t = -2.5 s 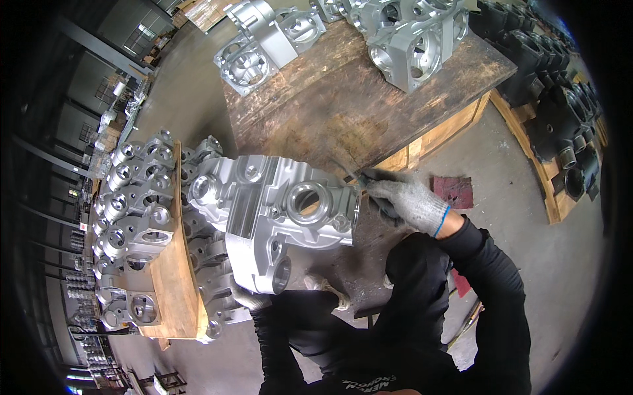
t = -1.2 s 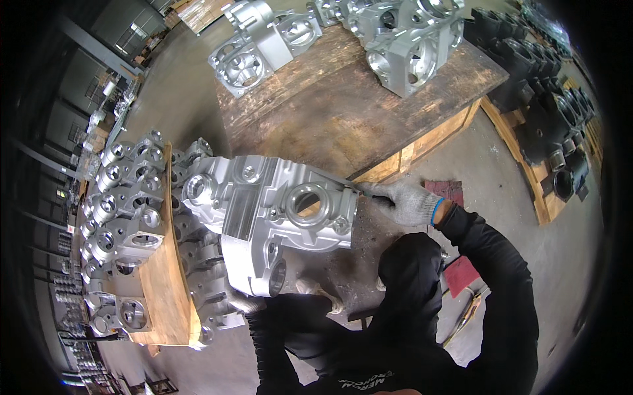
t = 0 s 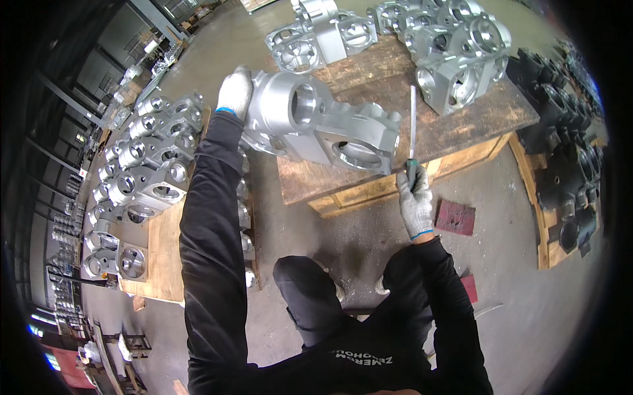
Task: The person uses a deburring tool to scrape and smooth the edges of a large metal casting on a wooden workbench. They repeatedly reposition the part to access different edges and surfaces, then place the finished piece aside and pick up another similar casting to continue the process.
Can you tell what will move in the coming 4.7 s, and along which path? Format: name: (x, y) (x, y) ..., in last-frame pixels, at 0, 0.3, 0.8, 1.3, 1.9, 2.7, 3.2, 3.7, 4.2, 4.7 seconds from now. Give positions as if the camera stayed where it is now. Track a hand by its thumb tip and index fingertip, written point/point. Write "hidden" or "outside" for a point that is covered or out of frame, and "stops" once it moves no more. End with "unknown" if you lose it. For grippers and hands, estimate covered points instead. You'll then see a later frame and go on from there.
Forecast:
large silver metal casting: (312, 126) (308, 125) (314, 122) (336, 124) (341, 149) (336, 136) (337, 154) (340, 127) (333, 128) (335, 139)
hand file with green-black handle: (412, 138) (418, 130) (436, 115) (444, 97) (456, 91) (430, 79) (468, 109) (413, 74) (406, 78) (432, 83)
left hand: (246, 73)/(245, 77) (238, 66)/(247, 82) (233, 134)/(236, 133) (257, 152)/(258, 150) (240, 157)/(258, 166) (243, 149)/(250, 159) (235, 193)/(248, 192) (243, 131)/(250, 149) (301, 150)/(289, 153) (310, 166)/(289, 161)
right hand: (402, 172)/(408, 162) (395, 159)/(399, 155) (405, 137)/(410, 141) (428, 111)/(429, 114) (445, 115)/(447, 114) (425, 105)/(435, 105) (451, 138)/(460, 137) (408, 92)/(422, 90) (401, 96)/(413, 97) (443, 105)/(447, 99)

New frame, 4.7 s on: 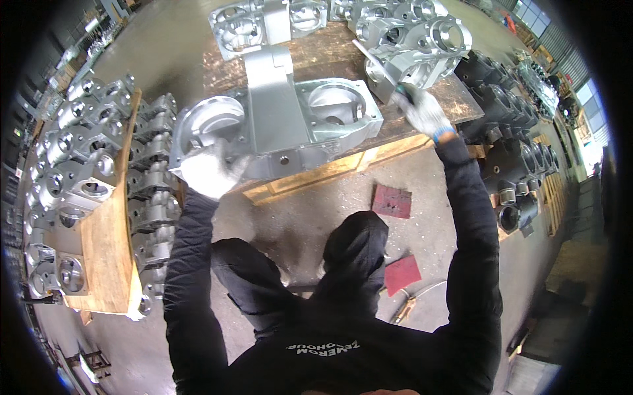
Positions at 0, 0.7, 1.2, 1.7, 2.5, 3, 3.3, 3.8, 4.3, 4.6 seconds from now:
hand file with green-black handle: (384, 72) (368, 99) (362, 84) (366, 79) (355, 81) (332, 77) (323, 80) (327, 102) (288, 85) (232, 95)
left hand: (249, 154)/(226, 148) (249, 161)/(220, 156) (252, 162)/(223, 152) (258, 159)/(231, 143) (264, 160)/(233, 146) (272, 161)/(237, 156) (271, 158)/(237, 157) (273, 159)/(240, 158) (279, 161)/(245, 150) (277, 163)/(246, 147)
right hand: (393, 95)/(397, 89) (394, 128)/(386, 113) (381, 107)/(375, 95) (384, 93)/(377, 85) (364, 85)/(368, 94) (347, 91)/(347, 86) (333, 97)/(335, 95) (335, 111)/(336, 101) (304, 97)/(301, 95) (249, 111)/(240, 103)

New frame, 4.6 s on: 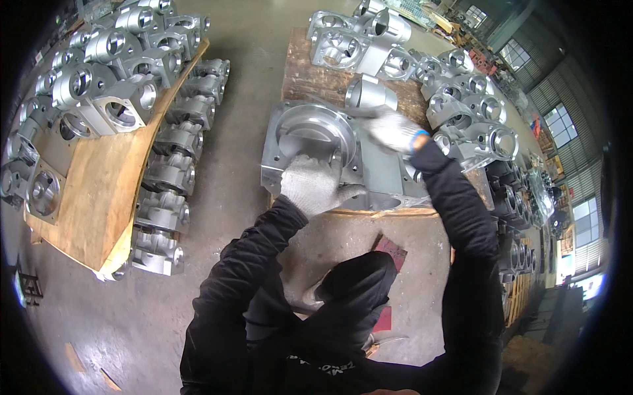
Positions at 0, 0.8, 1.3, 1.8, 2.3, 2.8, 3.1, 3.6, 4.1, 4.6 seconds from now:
large silver metal casting: (368, 158) (353, 159) (355, 155) (356, 155) (356, 155) (361, 162) (364, 163) (364, 167) (365, 182) (353, 164)
hand file with green-black handle: (348, 112) (301, 98) (297, 97) (285, 101) (273, 106) (266, 134) (266, 139) (276, 134) (270, 139) (264, 197)
left hand: (360, 193)/(335, 165) (364, 193)/(334, 161) (365, 192)/(335, 175) (368, 193)/(336, 166) (367, 189)/(337, 167) (366, 179)/(347, 151) (369, 172)/(361, 142) (364, 151)/(357, 129) (360, 185)/(362, 158) (288, 138)/(289, 114)
right hand: (362, 137)/(347, 121) (328, 113)/(322, 103) (318, 107)/(310, 100) (306, 107)/(298, 100) (301, 110)/(287, 102) (303, 137)/(282, 126) (311, 141)/(293, 136) (312, 143)/(293, 130) (301, 158)/(291, 140) (269, 200)/(264, 210)

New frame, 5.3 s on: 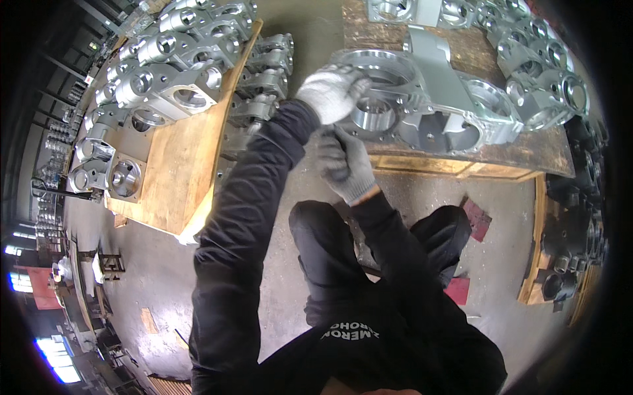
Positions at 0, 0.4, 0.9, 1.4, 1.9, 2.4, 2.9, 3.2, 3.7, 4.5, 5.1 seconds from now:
large silver metal casting: (427, 99) (432, 98) (429, 101) (431, 102) (431, 101) (431, 99) (433, 99) (435, 100) (439, 111) (430, 110) (425, 106)
hand file with green-black handle: (330, 128) (332, 134) (412, 144) (398, 172) (396, 148) (407, 138) (454, 149) (455, 142) (514, 166) (490, 91) (499, 129)
left hand: (364, 84)/(359, 75) (360, 85)/(357, 72) (369, 91)/(364, 77) (367, 89)/(365, 80) (369, 91)/(362, 81) (367, 89)/(366, 78) (376, 88)/(367, 81) (397, 95)/(386, 88) (391, 129)/(384, 117) (386, 126)/(380, 111) (385, 125)/(377, 117)
right hand: (344, 130)/(334, 136) (337, 141)/(328, 151) (409, 185)/(418, 159) (406, 211)/(410, 185) (398, 194)/(405, 168) (407, 185)/(415, 157) (456, 206)/(463, 174) (474, 182)/(466, 160) (524, 211)/(525, 189) (509, 124)/(508, 112) (508, 150)/(507, 146)

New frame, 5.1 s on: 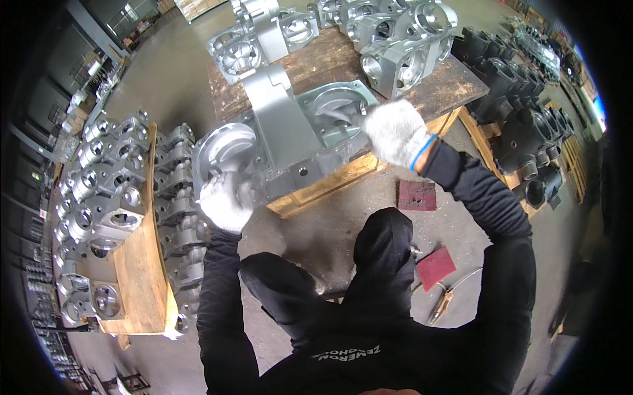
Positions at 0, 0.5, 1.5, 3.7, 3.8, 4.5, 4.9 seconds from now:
hand file with green-black handle: (348, 118) (350, 100) (347, 83) (314, 107) (312, 113) (378, 113) (379, 104)
left hand: (247, 183)/(239, 180) (238, 179)/(233, 177) (314, 103)/(306, 109) (300, 52)/(312, 56) (290, 53)/(305, 61) (238, 147)/(235, 140) (240, 151)/(234, 144)
right hand: (367, 131)/(366, 127) (389, 97)/(373, 88) (348, 92)/(341, 85) (324, 123)/(327, 94) (322, 130)/(323, 101) (377, 135)/(380, 123) (375, 137)/(380, 120)

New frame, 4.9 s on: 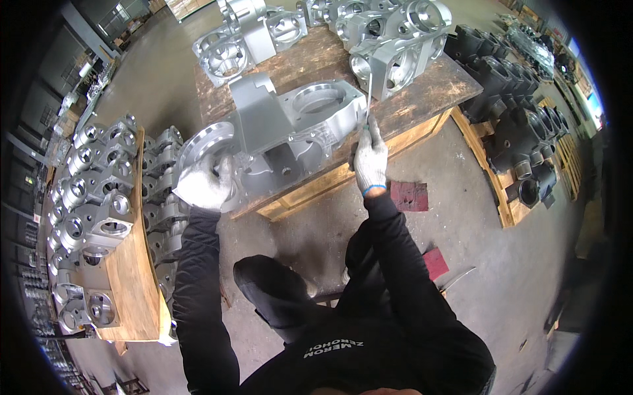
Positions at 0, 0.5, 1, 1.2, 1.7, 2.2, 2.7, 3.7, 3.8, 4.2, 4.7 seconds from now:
hand file with green-black handle: (368, 107) (387, 124) (358, 110) (347, 110) (318, 108) (310, 117) (294, 140) (276, 197) (286, 213) (319, 194) (311, 186)
left hand: (224, 158)/(219, 152) (234, 155)/(221, 156) (240, 159)/(222, 158) (242, 156)/(225, 153) (255, 154)/(237, 149) (258, 152)/(237, 153) (238, 147)/(240, 159) (219, 173)/(215, 165) (217, 174)/(214, 166) (280, 195)/(276, 196) (316, 176)/(322, 188)
right hand: (364, 141)/(369, 123) (377, 156)/(384, 140) (371, 127)/(366, 114) (364, 136)/(356, 119) (347, 149)/(339, 123) (328, 150)/(322, 129) (314, 166)/(301, 140) (301, 236)/(295, 215) (311, 249)/(304, 231) (349, 216)/(337, 199) (332, 202)/(327, 188)

